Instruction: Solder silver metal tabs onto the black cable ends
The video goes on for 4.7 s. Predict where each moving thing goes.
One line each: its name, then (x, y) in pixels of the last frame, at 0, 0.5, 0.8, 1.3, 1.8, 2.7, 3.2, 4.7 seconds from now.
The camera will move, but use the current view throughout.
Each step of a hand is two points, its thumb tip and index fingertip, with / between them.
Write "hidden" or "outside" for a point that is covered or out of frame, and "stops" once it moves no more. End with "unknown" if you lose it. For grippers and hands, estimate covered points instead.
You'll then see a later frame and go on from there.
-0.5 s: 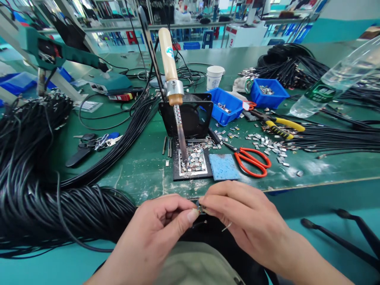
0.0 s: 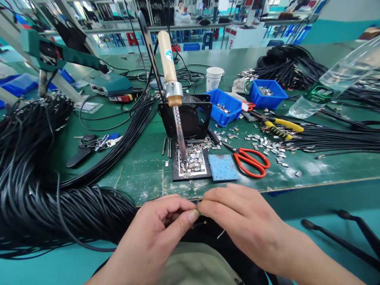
black cable with silver connector: (198, 207) (200, 207) (199, 208) (200, 208) (201, 208) (191, 214) (190, 208) (190, 203)
red-handled scissors: (246, 159) (246, 159) (246, 159) (246, 159) (246, 159) (257, 156) hidden (218, 238)
short thin solder wire: (221, 234) (226, 209) (218, 216) (218, 213) (219, 212) hidden hidden hidden
left hand: (200, 209)/(207, 218) (198, 208)/(199, 222) (197, 208)/(199, 223) (200, 209)/(202, 222) (201, 208)/(202, 221) (189, 210)/(196, 211) (188, 202)/(196, 207) (191, 202)/(196, 209)
right hand: (217, 216)/(199, 217) (211, 195)/(206, 200) (201, 202)/(203, 219) (202, 201)/(205, 218) (205, 200)/(206, 216) (263, 168)/(261, 164) unknown

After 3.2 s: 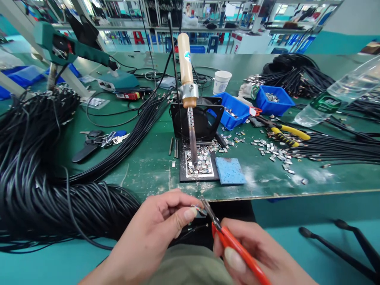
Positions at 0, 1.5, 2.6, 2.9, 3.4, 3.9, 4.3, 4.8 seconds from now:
black cable with silver connector: (201, 211) (201, 206) (206, 212) (206, 211) (207, 212) (207, 212) (205, 214) (208, 212)
red-handled scissors: hidden (231, 243) (253, 172) stops
short thin solder wire: hidden hidden hidden hidden hidden (229, 232) (225, 239) (238, 218)
left hand: (200, 205)/(206, 210) (202, 204)/(206, 212) (207, 212)/(202, 221) (206, 211)/(206, 219) (208, 212)/(207, 221) (218, 203)/(214, 204) (207, 213)/(214, 215) (206, 211)/(208, 219)

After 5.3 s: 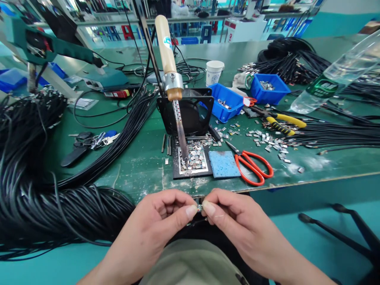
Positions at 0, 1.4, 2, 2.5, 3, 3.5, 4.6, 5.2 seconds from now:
black cable with silver connector: (199, 207) (201, 208) (201, 204) (199, 193) (192, 178) (192, 180) (173, 188) (177, 190)
blue sponge: (224, 164) (224, 164) (224, 164) (224, 164) (224, 164) (224, 164) (187, 182) (188, 186)
short thin solder wire: (219, 215) (219, 212) (229, 204) hidden hidden hidden hidden hidden
left hand: (202, 205)/(202, 212) (203, 208)/(202, 215) (202, 203)/(201, 212) (198, 191)/(197, 201) (189, 176)/(190, 187) (189, 177)/(189, 187) (170, 189)/(174, 193) (174, 190)/(178, 192)
right hand: (204, 203)/(208, 223) (205, 203)/(211, 222) (215, 214)/(214, 202) unknown

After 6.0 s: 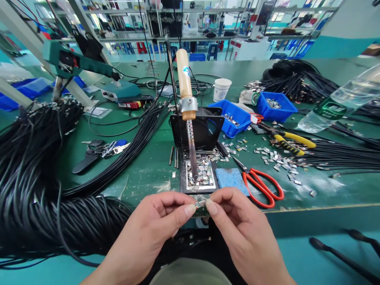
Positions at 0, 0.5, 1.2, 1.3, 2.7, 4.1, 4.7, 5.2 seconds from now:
black cable with silver connector: (200, 204) (200, 205) (200, 201) (200, 200) (198, 190) (198, 184) stops
left hand: (198, 202)/(199, 210) (201, 203)/(202, 212) (200, 199)/(203, 202) (199, 198)/(203, 202) (200, 189)/(203, 186) (198, 182)/(200, 186) (198, 183)/(198, 191) (199, 182)/(198, 191)
right hand: (208, 201)/(209, 210) (206, 202)/(206, 209) (209, 211)/(206, 209) (209, 210)/(205, 208) (206, 202)/(201, 200) (205, 195)/(201, 194) stops

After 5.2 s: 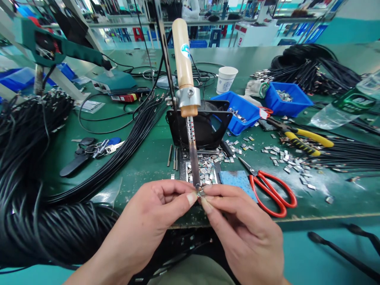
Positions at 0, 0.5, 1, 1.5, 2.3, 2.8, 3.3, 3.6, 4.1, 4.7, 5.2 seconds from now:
black cable with silver connector: (200, 193) (199, 194) (200, 193) (200, 193) (207, 225) (211, 260) (207, 282) (210, 277) outside (208, 248) (211, 260)
short thin solder wire: hidden hidden hidden hidden hidden hidden (224, 266) (226, 254) (234, 280) (232, 282) (232, 283)
left hand: (201, 191)/(200, 201) (200, 193)/(199, 201) (200, 191)/(199, 201) (200, 193)/(202, 198) (207, 227)/(207, 234) (214, 266)/(204, 263) (204, 274)/outside (208, 269)/outside (202, 270)/outside (203, 254)/(202, 268) (199, 252)/(200, 273)
right hand: (208, 207)/(204, 207) (208, 208)/(204, 207) (207, 207)/(203, 207) (208, 207)/(204, 208) (218, 227)/(217, 233) (218, 256)/(219, 268) (208, 284)/(214, 278) (208, 260)/(222, 268) outside (217, 241)/(214, 257) (232, 256)/(208, 255)

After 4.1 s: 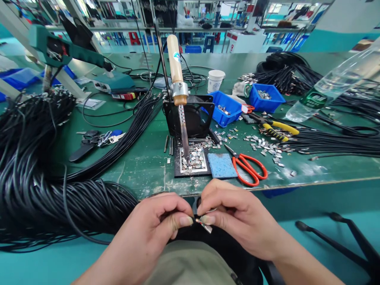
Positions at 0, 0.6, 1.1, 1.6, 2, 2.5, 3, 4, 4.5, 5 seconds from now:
black cable with silver connector: (203, 225) (197, 204) (198, 209) (196, 210) (197, 206) (195, 202) (195, 201) (194, 200) (195, 189) (190, 180)
short thin solder wire: (211, 211) (212, 216) (212, 220) (209, 224) (216, 204) hidden hidden (204, 200) hidden hidden
left hand: (191, 214)/(192, 230) (193, 208)/(192, 218) (190, 204)/(190, 219) (189, 206)/(189, 222) (188, 206)/(187, 218) (195, 202)/(193, 213) (195, 199)/(191, 210) (192, 197)/(186, 207) (190, 187)/(187, 198) (187, 176)/(185, 187)
right hand: (202, 216)/(198, 219) (203, 198)/(201, 209) (214, 206)/(196, 205) (211, 211)/(197, 212) (212, 194)/(201, 190) (199, 199)/(200, 216) (198, 199)/(203, 217) (198, 202)/(200, 208) unknown

